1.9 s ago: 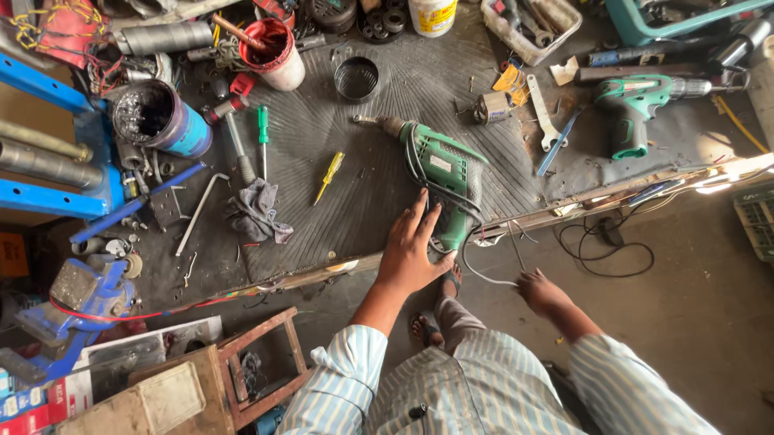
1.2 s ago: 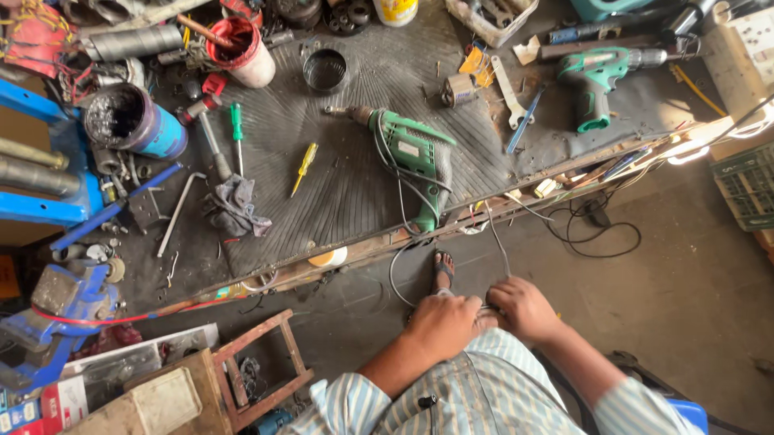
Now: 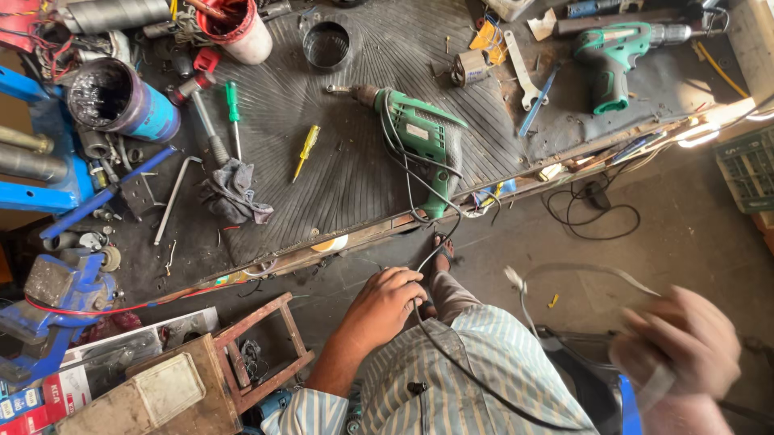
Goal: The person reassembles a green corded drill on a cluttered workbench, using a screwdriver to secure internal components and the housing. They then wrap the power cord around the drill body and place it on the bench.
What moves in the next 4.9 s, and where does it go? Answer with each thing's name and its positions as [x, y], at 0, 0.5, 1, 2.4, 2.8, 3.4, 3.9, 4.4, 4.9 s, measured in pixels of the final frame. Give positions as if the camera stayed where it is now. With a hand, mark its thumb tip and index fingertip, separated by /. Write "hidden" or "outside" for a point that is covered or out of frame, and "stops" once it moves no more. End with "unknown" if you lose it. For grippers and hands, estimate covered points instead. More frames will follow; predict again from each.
dark green corded drill with chuck: [421, 130] [421, 130] [421, 130] [422, 130] [471, 56] [405, 135] [446, 22] [420, 70] [433, 19]
left hand: [410, 302]/[421, 294] [416, 349]/[457, 313] [187, 284]/[223, 296] [425, 178]/[415, 155] [439, 205]/[441, 195] [360, 40]/[359, 38] [466, 164]/[467, 180] [303, 123]/[289, 110] [332, 103]/[323, 105]
right hand: [621, 316]/[631, 310] [536, 264]/[522, 248] [519, 256]/[524, 252] [420, 157]/[433, 109] [496, 45]/[452, 53] [432, 172]/[392, 80] [455, 19]/[442, 12] [433, 108]/[414, 28] [428, 74]/outside

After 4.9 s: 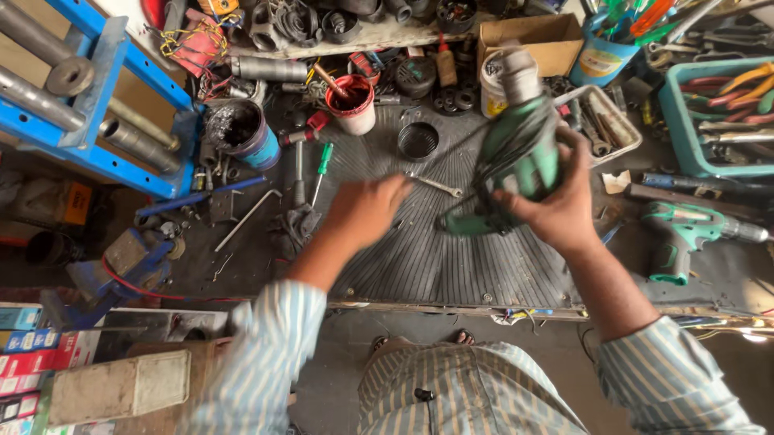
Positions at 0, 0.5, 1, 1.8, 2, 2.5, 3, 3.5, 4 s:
dark green corded drill with chuck: [518, 157] [489, 202] [491, 211] [472, 219] [469, 221] [458, 240] stops
left hand: [408, 188]/[399, 186] [417, 222]/[409, 224] [439, 266]/[439, 251] [426, 257]/[422, 247] [418, 251]/[422, 236] [424, 277]/[414, 264] [410, 268]/[421, 273] [414, 235]/[418, 240] [417, 273]/[425, 260]
right hand: [499, 195]/[552, 132] [494, 214]/[507, 176] [476, 224]/[508, 196] [459, 241]/[492, 200] [455, 242]/[487, 206] [447, 252]/[473, 217] [440, 265]/[478, 218] stops

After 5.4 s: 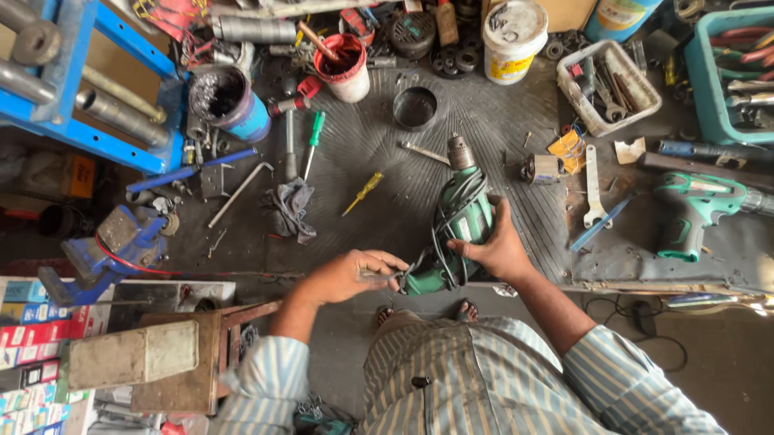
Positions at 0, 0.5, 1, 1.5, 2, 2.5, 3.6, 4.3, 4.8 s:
dark green corded drill with chuck: [462, 215] [465, 212] [463, 210] [469, 210] [494, 210] [526, 295] outside stops
left hand: [386, 282]/[392, 284] [404, 261]/[401, 236] [424, 265]/[416, 234] [411, 239]/[409, 235] [422, 276]/[444, 251] [424, 297]/[439, 289] [637, 301]/[630, 293] outside [757, 281]/[749, 264]
right hand: [446, 245]/[481, 193] [446, 237]/[485, 194] [446, 237]/[487, 193] [445, 236]/[488, 190] [484, 221]/[513, 179] [509, 296]/[565, 285] outside outside outside

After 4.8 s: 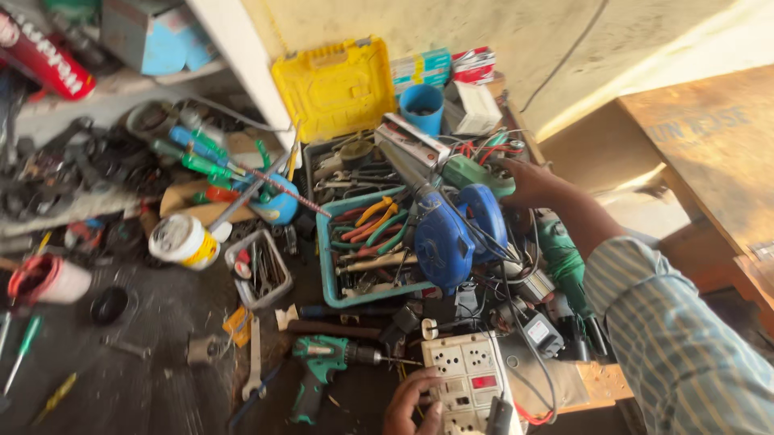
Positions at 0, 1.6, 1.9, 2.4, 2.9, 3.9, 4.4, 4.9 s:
light green corded drill body without chuck: [475, 176] hidden outside outside outside [105, 431] [19, 426] [78, 402]
left hand: [438, 400]/[439, 381] outside outside outside outside [104, 431]/[154, 406] [77, 421]/[105, 382] [142, 404]/[150, 355]

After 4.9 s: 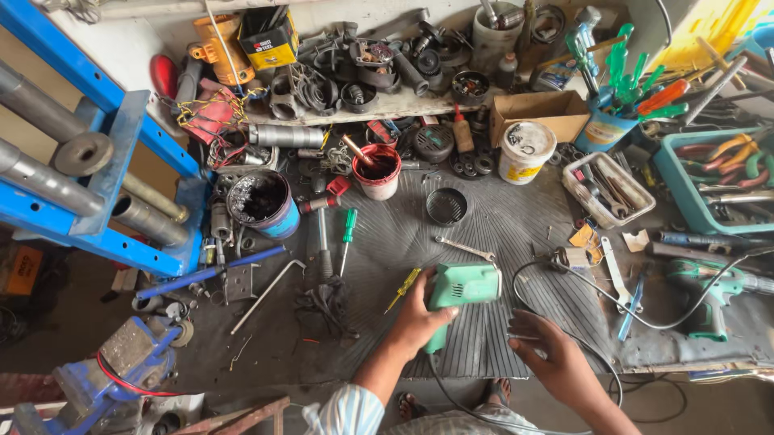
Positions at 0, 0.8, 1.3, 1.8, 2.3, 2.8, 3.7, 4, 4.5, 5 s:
light green corded drill body without chuck: [460, 289] [486, 278] stops
grey cloth rag: [327, 308] [327, 308] [285, 307] [260, 322] [260, 322] [260, 322] [253, 307] [307, 311] [427, 297] [437, 267]
green-handled screwdriver: [347, 236] [347, 236] [347, 236] [350, 229] [456, 282] [510, 302] [356, 267] stops
left hand: [457, 310]/[440, 266] [360, 317]/[355, 292] [288, 307]/[292, 288] [361, 243]/[336, 214] [449, 292]/[426, 244] [489, 322]/[488, 295] [263, 309]/[226, 301] [331, 302]/[317, 307] [476, 278]/[466, 252] [517, 267]/[492, 256]
right hand: [510, 344]/[513, 309] [491, 300]/[510, 268] [497, 340]/[509, 276] [493, 340]/[505, 275] [486, 339]/[500, 276] [481, 335]/[493, 281] [480, 326]/[495, 271] [479, 327]/[494, 271] [471, 322]/[490, 271] [472, 325]/[494, 281]

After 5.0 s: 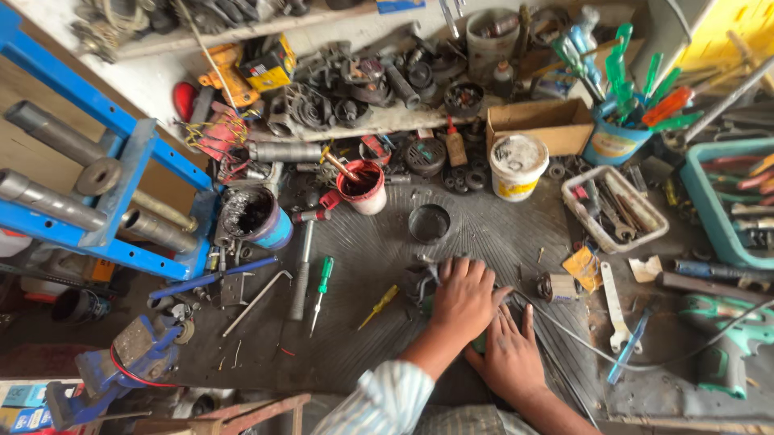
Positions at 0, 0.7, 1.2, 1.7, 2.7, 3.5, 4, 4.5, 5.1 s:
light green corded drill body without chuck: [456, 296] [456, 296] [456, 296] [451, 294] [439, 280] [439, 280] [439, 280] [461, 284] [459, 284]
grey cloth rag: [420, 285] [419, 278] [304, 286] [282, 286] [238, 282] stops
green-handled screwdriver: [322, 288] [322, 288] [322, 288] [322, 288] [337, 277] [472, 303] [492, 322] [497, 318] [488, 329]
left hand: [509, 289]/[485, 276] [427, 274]/[411, 282] [387, 314]/[373, 298] [338, 280]/[323, 256] [345, 286]/[332, 282] [478, 314]/[480, 276] [478, 323]/[503, 291] [458, 306]/[473, 266] [450, 305]/[469, 267]
right hand: [464, 347]/[491, 302] [466, 342]/[489, 298] [476, 345]/[493, 301] [481, 344]/[483, 320] [470, 358]/[506, 311] [506, 349]/[503, 318] [519, 335]/[518, 318] [509, 315]/[499, 309] [504, 321]/[498, 322]

